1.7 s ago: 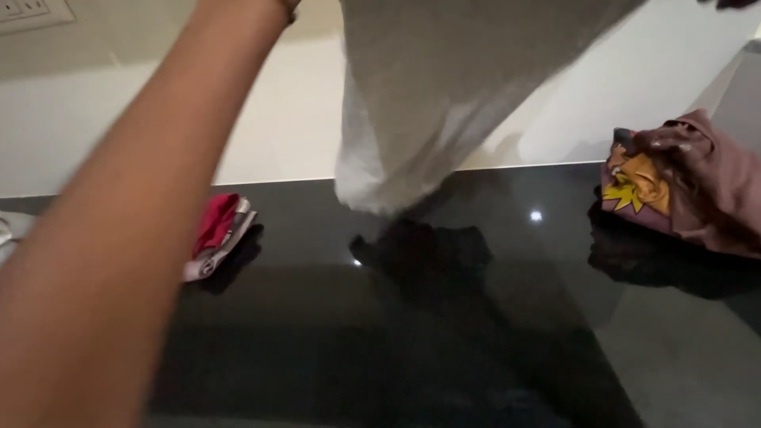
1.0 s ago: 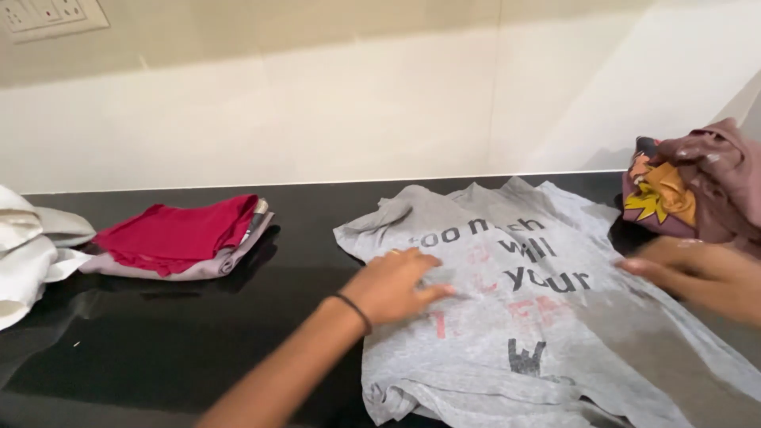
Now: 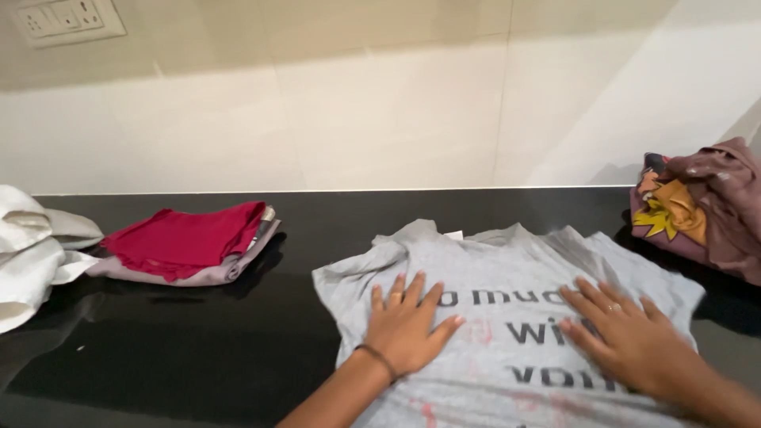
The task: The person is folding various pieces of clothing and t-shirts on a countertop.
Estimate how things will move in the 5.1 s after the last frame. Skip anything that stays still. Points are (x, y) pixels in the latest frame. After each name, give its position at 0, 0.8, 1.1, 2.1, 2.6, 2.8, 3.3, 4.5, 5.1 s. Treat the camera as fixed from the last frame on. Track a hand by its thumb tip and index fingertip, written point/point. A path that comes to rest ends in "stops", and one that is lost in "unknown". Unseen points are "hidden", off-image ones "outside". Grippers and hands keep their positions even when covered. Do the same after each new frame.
gray printed t-shirt: (505, 363) (513, 380) (509, 380) (492, 311) (490, 310) (490, 309) (495, 322) (486, 341) (488, 351)
left hand: (458, 325)/(437, 288) (406, 278)/(389, 256) (371, 267)/(348, 251) (423, 299)/(397, 271) (419, 413)/(432, 387) (397, 421)/(419, 389) outside (349, 321)/(338, 329) (398, 305)/(371, 317)
right hand: (566, 333)/(564, 293) (564, 282)/(573, 257) (601, 276)/(616, 248) (550, 278)/(553, 245) outside/(565, 390) outside/(596, 397) outside/(744, 211) (658, 329)/(685, 343) (621, 289)/(626, 300)

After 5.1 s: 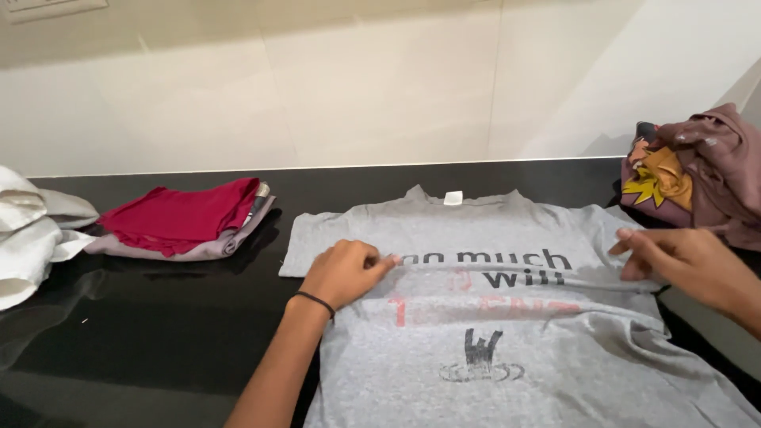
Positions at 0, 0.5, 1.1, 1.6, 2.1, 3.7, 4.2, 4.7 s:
gray printed t-shirt: (485, 307) (484, 305) (483, 308) (501, 311) (485, 312) (511, 85) (490, 276) (518, 319)
left hand: (398, 263)/(371, 276) (317, 252)/(293, 243) (340, 180)/(324, 156) (439, 233)/(452, 211) (329, 272)/(303, 290) (290, 60)/(278, 47) (331, 330)/(302, 309) (460, 316)/(439, 277)
right hand: (618, 245)/(622, 257) (647, 246)/(661, 246) (658, 244)/(662, 219) (674, 239)/(674, 216) (658, 269)/(689, 291) unknown

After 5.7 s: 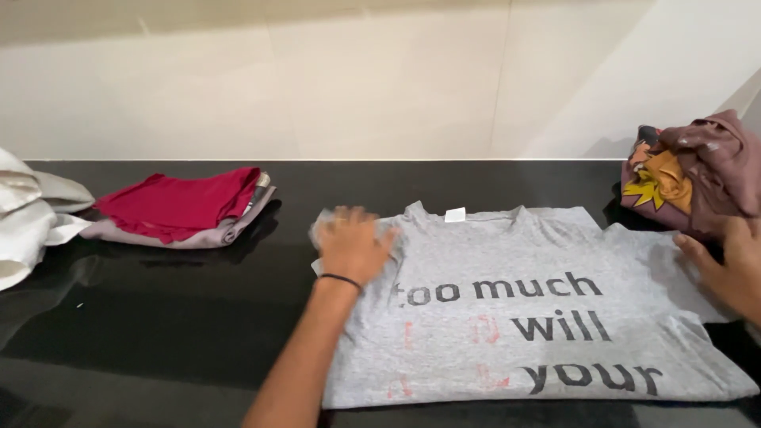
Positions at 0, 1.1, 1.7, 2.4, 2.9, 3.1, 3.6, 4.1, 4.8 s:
gray printed t-shirt: (517, 307) (507, 305) stops
left hand: (396, 233)/(374, 219) (321, 219)/(293, 235) (315, 238)/(292, 246) (336, 271)/(318, 263) (334, 267)/(323, 246) (297, 269)/(285, 257) (302, 254)/(285, 251) (258, 260)/(247, 255) (461, 285)/(450, 255)
right hand: (677, 244)/(713, 239) (510, 266)/(523, 244) (513, 265)/(523, 243) (511, 265)/(522, 242) (510, 267)/(520, 245) (510, 269)/(520, 245) (511, 267)/(522, 244) (512, 262)/(520, 241) (498, 278)/(497, 249)

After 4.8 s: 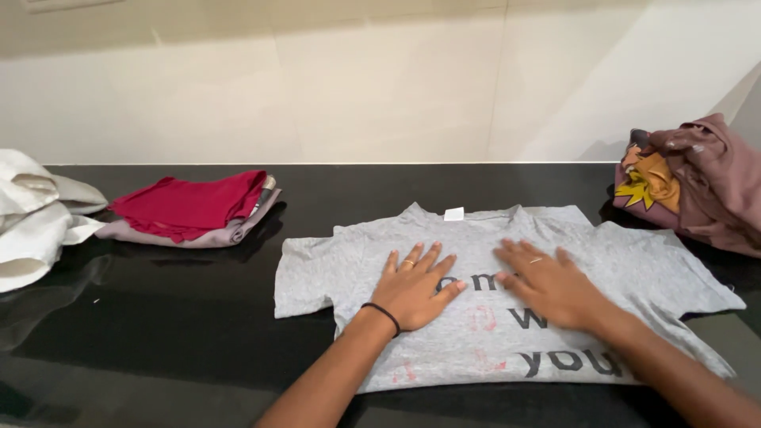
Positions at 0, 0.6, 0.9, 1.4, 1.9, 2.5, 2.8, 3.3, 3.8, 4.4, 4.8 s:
gray printed t-shirt: (509, 300) (495, 340) (495, 336) (494, 343) (500, 314) (484, 333) (484, 333) (486, 329) (488, 317) (489, 317) (480, 285)
left hand: (463, 285)/(453, 255) (440, 340)/(424, 294) (406, 280)/(395, 245) (382, 257)/(358, 253) (367, 245)/(353, 250) (354, 242)/(343, 241) (514, 334)/(503, 299) (538, 353)/(531, 304) (484, 345)/(467, 300) (406, 302)/(388, 267) (424, 285)/(417, 259)
right hand: (500, 278)/(499, 250) (573, 332)/(570, 280) (574, 280)/(572, 256) (603, 281)/(621, 278) (605, 225)/(610, 204) (559, 328)/(545, 290) (569, 266)/(571, 250) (565, 240)/(576, 230) (490, 330)/(484, 294) (554, 321)/(559, 286) (528, 281)/(533, 254)

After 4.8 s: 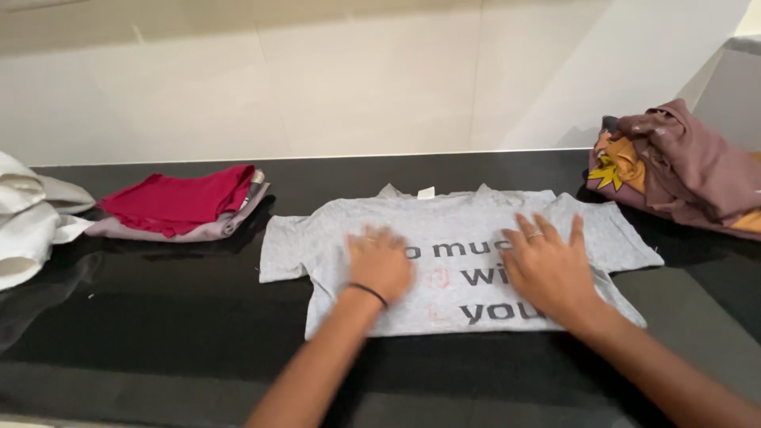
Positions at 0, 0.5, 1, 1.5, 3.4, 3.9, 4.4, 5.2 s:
gray printed t-shirt: (461, 262) (457, 258) (455, 258) (442, 287) (435, 297) (433, 291) stops
left hand: (408, 264)/(400, 241) (425, 299)/(409, 263) (342, 304)/(333, 270) (393, 394)/(356, 322) (431, 242)/(408, 213) (427, 235)/(412, 224) (430, 240)/(417, 231) (428, 235)/(415, 230)
right hand: (506, 255)/(510, 229) (501, 294)/(491, 262) (532, 302)/(518, 263) (549, 296)/(530, 270) (535, 354)/(501, 354) unknown

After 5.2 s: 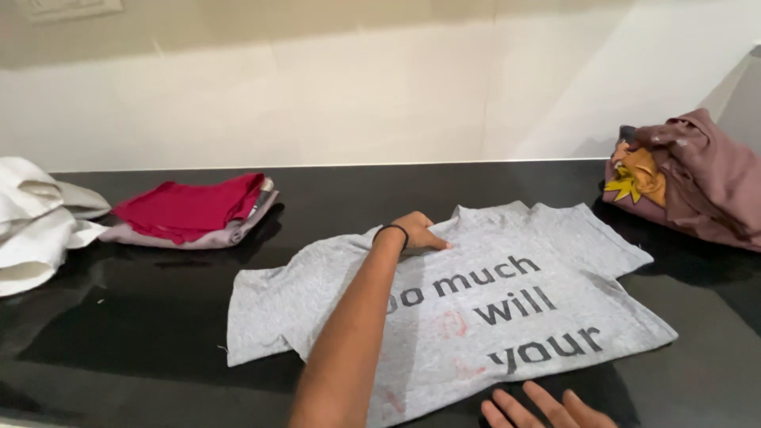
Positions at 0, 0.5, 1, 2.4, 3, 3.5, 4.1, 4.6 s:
gray printed t-shirt: (449, 303) (452, 303) (451, 303) (520, 226) (481, 273) stops
left hand: (447, 250)/(434, 244) (449, 251)/(436, 246) (440, 232)/(422, 233) (341, 46)/(301, 28) (464, 255)/(451, 235) (518, 316)/(487, 258) (443, 253)/(428, 238) (418, 246)/(388, 249)
right hand: (556, 384)/(517, 376) (535, 341)/(494, 325) (587, 299)/(558, 299) (660, 12)/(650, 27) (509, 282)/(503, 259) (521, 271)/(514, 252) (557, 246)/(560, 240) (575, 245)/(580, 230)

